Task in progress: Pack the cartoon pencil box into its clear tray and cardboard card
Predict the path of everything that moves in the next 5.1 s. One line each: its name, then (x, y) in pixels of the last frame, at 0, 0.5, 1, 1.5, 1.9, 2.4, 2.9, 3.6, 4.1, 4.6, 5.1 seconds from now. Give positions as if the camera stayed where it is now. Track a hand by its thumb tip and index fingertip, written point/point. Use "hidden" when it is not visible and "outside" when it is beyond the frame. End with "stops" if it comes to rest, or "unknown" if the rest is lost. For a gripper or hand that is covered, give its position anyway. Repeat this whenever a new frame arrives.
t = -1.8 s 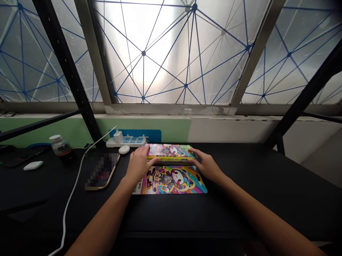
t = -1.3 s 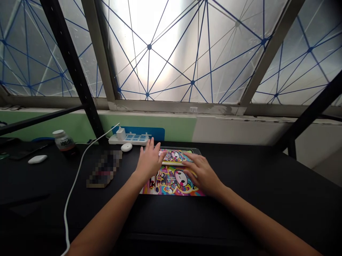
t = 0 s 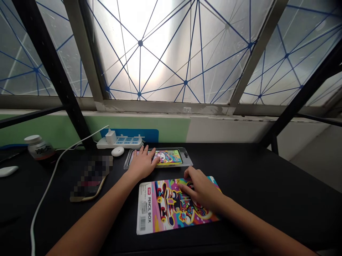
cartoon pencil box: (160, 158) (157, 164) (163, 167) (163, 167) (169, 170) (172, 170) hidden hidden hidden (165, 161) (163, 161)
clear plastic tray: (161, 159) (157, 165) (163, 168) (163, 168) (168, 170) (172, 171) hidden hidden hidden (164, 159) (163, 158)
colorful cardboard card: (179, 204) (204, 169) (214, 173) (225, 171) (210, 175) (211, 173) (177, 170) (178, 169) (174, 162) (164, 167) (164, 167)
left hand: (160, 158)/(155, 149) (163, 163)/(159, 156) (163, 166)/(161, 158) (163, 166)/(160, 157) (175, 170)/(173, 161) (149, 144)/(154, 145) (143, 142)/(150, 143) (147, 156)/(146, 144) (144, 144)/(149, 145) (137, 138)/(146, 150) (151, 146)/(158, 151)
right hand: (180, 183)/(186, 181) (197, 156)/(201, 159) (195, 158)/(198, 163) (203, 156)/(206, 160) (191, 159)/(194, 163) (199, 166)/(198, 160) (159, 164)/(161, 155) (189, 162)/(189, 159) (188, 158)/(192, 154) (187, 172)/(188, 168) (188, 166)/(176, 159)

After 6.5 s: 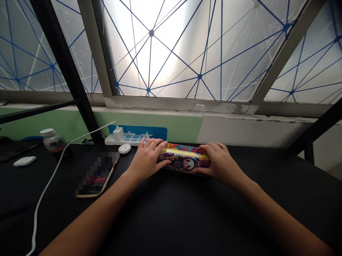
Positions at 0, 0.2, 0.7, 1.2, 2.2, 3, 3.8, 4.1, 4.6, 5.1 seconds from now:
cartoon pencil box: (183, 159) (180, 163) hidden hidden (173, 164) (170, 155) (169, 159) (176, 159) (173, 159) (182, 197)
clear plastic tray: (183, 158) (180, 162) hidden hidden (174, 165) (177, 157) stops
colorful cardboard card: (183, 151) (180, 157) (180, 161) (195, 165) (222, 169) (216, 208) (177, 187) stops
left hand: (169, 160)/(169, 143) (167, 164)/(170, 155) (180, 176)/(174, 155) (177, 175)/(170, 153) (171, 169)/(169, 155) (164, 158)/(163, 150) (166, 158)/(166, 152) (170, 160)/(166, 153) (163, 155)/(161, 144) (155, 203)/(163, 194)
right hand: (194, 167)/(198, 151) (192, 170)/(191, 162) (181, 186)/(176, 163) (201, 178)/(197, 166) (185, 183)/(179, 158) (180, 223)/(158, 207) (171, 166)/(172, 166) (183, 161)/(184, 153) (186, 162)/(188, 153) (214, 208)/(207, 198)

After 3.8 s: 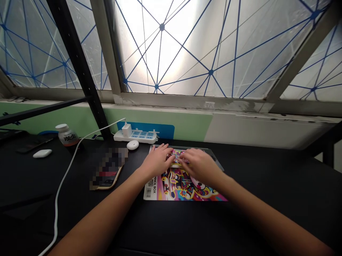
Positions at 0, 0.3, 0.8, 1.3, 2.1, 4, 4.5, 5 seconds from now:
cartoon pencil box: (177, 157) (184, 157) (181, 156) (191, 194) (197, 200) (188, 185) (190, 186) (200, 174)
left hand: (174, 156)/(173, 150) (178, 158)/(174, 151) (172, 153)/(169, 142) (166, 198)/(174, 190) (170, 215)/(155, 171) (149, 203)/(155, 170) (149, 189)/(151, 174) (168, 184)/(160, 162)
right hand: (180, 164)/(180, 163) (191, 160)/(191, 151) (194, 161)/(196, 152) (224, 207)/(218, 197) (224, 175)/(216, 179) unknown

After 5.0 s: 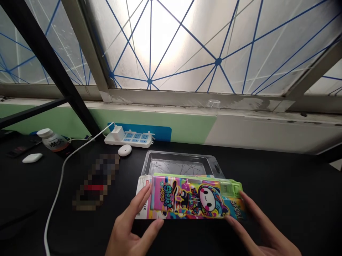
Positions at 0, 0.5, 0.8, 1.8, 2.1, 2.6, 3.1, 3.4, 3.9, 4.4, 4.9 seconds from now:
cartoon pencil box: (195, 198) (181, 165) (182, 169) (165, 163) (165, 164) (163, 177) (166, 184) (167, 183) (166, 183) (178, 189) (198, 190)
clear plastic tray: (182, 166) (182, 166) (182, 166) (166, 165) (166, 166) (164, 180) (166, 185) (167, 185) (167, 184) (178, 191) (198, 192)
colorful cardboard card: (179, 186) (179, 186) (179, 186) (193, 211) (200, 223) (227, 196) (248, 200) (256, 198) (258, 200) (245, 207) (256, 206)
left hand: (155, 215)/(148, 184) (157, 170)/(157, 156) (170, 175)/(163, 158) (172, 166)/(165, 151) (172, 168)/(167, 153) (177, 177)/(171, 171) (180, 182)/(176, 173) (180, 180)/(176, 174) (179, 179)/(175, 175) (191, 184)/(193, 179) (172, 164)/(175, 161)
right hand: (233, 217)/(244, 189) (207, 178)/(205, 160) (205, 188)/(202, 167) (202, 188)/(206, 186) (207, 187)/(217, 192) (220, 174)/(220, 171) (218, 178)/(221, 179) (223, 176)/(226, 177) (223, 176)/(226, 178) (210, 180)/(213, 182) (235, 186)/(230, 174)

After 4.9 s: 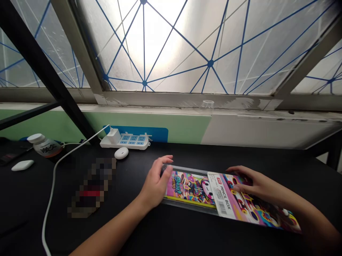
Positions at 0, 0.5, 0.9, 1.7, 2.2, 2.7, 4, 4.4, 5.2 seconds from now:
cartoon pencil box: (195, 190) hidden hidden (179, 183) (177, 192) (179, 194) hidden (170, 198) (162, 193)
clear plastic tray: (195, 192) hidden hidden (178, 175) (177, 178) (183, 173) (167, 176) (171, 178) (169, 175)
colorful cardboard card: (251, 203) (205, 192) (192, 178) (178, 189) (179, 192) (184, 163) (197, 179) (211, 181) (245, 192)
left hand: (169, 165)/(172, 162) (176, 177)/(177, 163) (172, 171)/(169, 157) (182, 191)/(179, 185) (179, 189)/(171, 163) (180, 185)/(175, 158) (179, 191)/(172, 159) (175, 180)/(169, 156) (168, 179)/(164, 158)
right hand: (231, 184)/(226, 173) (173, 175)/(171, 170) (186, 172)/(184, 161) (195, 186)/(193, 186) (191, 201)/(198, 192) (201, 178)/(206, 158) (191, 198)/(187, 172) (203, 195)/(196, 180) (212, 185)/(194, 174)

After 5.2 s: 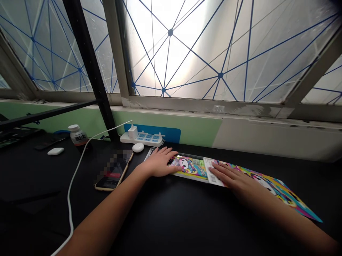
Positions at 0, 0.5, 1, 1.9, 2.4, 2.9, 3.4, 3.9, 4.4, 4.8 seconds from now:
cartoon pencil box: (182, 165) (186, 165) (186, 165) (188, 166) (188, 166) (195, 205) (199, 213) (205, 214) (204, 209) (193, 203)
clear plastic tray: (183, 166) (191, 165) stops
colorful cardboard card: (259, 185) (232, 225) (192, 197) (190, 192) stops
left hand: (182, 169)/(178, 153) (185, 163)/(179, 153) (188, 167)/(185, 157) (183, 162)/(182, 156) (182, 163)/(178, 150) (167, 208)/(171, 185) (166, 214)/(160, 176) (165, 203)/(159, 180) (166, 201)/(165, 197) (166, 204)/(161, 177)
right hand: (225, 181)/(207, 169) (198, 228)/(176, 211) (162, 204)/(156, 197) (199, 171)/(200, 160) (206, 169)/(207, 163) (228, 221)/(216, 209) (228, 218)/(220, 197) (245, 215)/(235, 190) (237, 196)/(235, 195) (204, 195)/(207, 183)

